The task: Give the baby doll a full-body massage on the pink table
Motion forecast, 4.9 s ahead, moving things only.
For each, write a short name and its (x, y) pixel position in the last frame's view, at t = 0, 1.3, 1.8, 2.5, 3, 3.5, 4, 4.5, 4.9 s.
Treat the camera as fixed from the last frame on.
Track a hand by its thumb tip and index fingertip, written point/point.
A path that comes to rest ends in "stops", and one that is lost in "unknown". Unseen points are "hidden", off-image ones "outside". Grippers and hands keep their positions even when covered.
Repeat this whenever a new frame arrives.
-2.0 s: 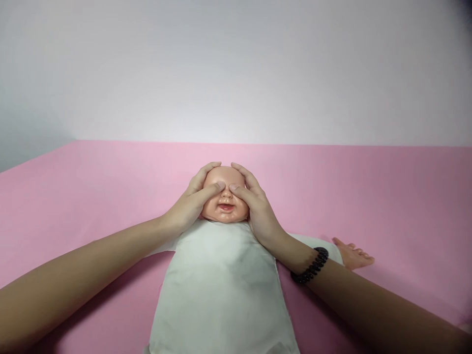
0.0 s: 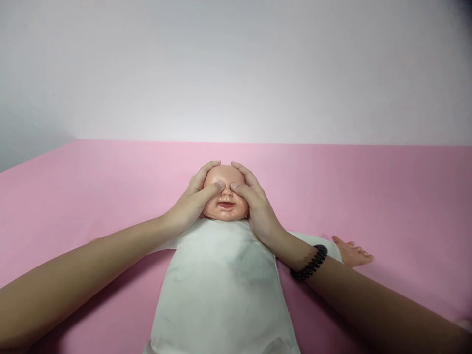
left hand: (221, 182)/(220, 163) (216, 178)/(220, 163) (215, 178)/(220, 163) (220, 178)/(220, 163) (222, 224)/(215, 162) stops
right hand: (232, 182)/(231, 164) (236, 181)/(230, 164) (237, 181)/(231, 165) (234, 179)/(230, 165) (224, 221)/(230, 160) (223, 222)/(228, 162) (227, 220)/(230, 161) (226, 221)/(230, 162) (225, 224)/(229, 161)

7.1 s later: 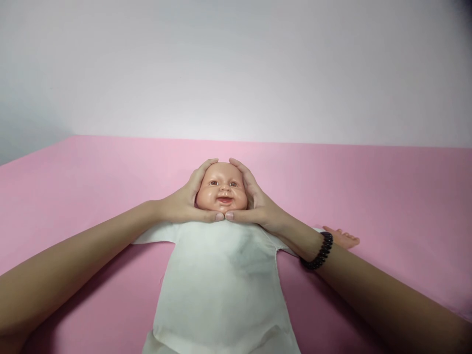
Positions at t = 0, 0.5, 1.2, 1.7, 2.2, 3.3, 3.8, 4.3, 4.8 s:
left hand: (221, 221)/(218, 158) (218, 219)/(218, 158) (217, 218)/(218, 158) (220, 214)/(217, 158) (218, 190)/(218, 158) (219, 190)/(220, 160) (218, 191)/(220, 161) (214, 188)/(220, 161) (219, 190)/(220, 160)
right hand: (224, 215)/(230, 158) (229, 213)/(230, 158) (231, 215)/(230, 160) (229, 209)/(230, 159) (227, 188)/(229, 160) (231, 190)/(230, 162) (241, 193)/(230, 162) (244, 193)/(230, 161) (236, 189)/(230, 161)

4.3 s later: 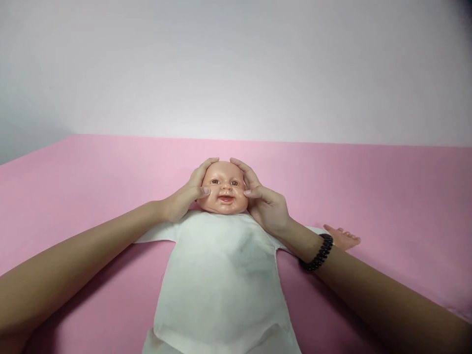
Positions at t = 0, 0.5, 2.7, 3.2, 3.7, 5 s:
clear bottle with green cap: hidden hidden (393, 319) (385, 333) (374, 327) (424, 254)
left hand: (215, 187)/(220, 160) (220, 189)/(221, 159) (281, 261)/(328, 253) (271, 242)/(312, 258) (279, 246)/(325, 267) (281, 242)/(344, 276)
right hand: (244, 192)/(231, 160) (237, 188)/(230, 160) (368, 274)/(374, 287) unknown

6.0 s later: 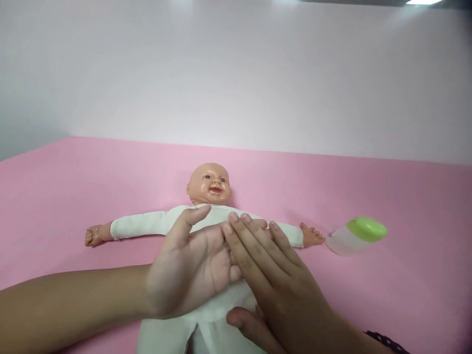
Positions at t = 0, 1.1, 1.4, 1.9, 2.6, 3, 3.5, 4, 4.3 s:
left hand: (218, 204)/(280, 229) (182, 268)/(208, 235) (182, 271)/(210, 238) (185, 267)/(200, 239) (190, 271)/(203, 219) (179, 271)/(202, 256) (186, 268)/(203, 224) (181, 269)/(210, 243) (190, 266)/(207, 222)
right hand: (221, 320)/(223, 234) (236, 276)/(227, 229) (227, 277)/(205, 240) (233, 269)/(229, 233) (232, 272)/(224, 226) (240, 276)/(214, 251) (228, 273)/(225, 224) (233, 274)/(214, 241) (227, 271)/(217, 226)

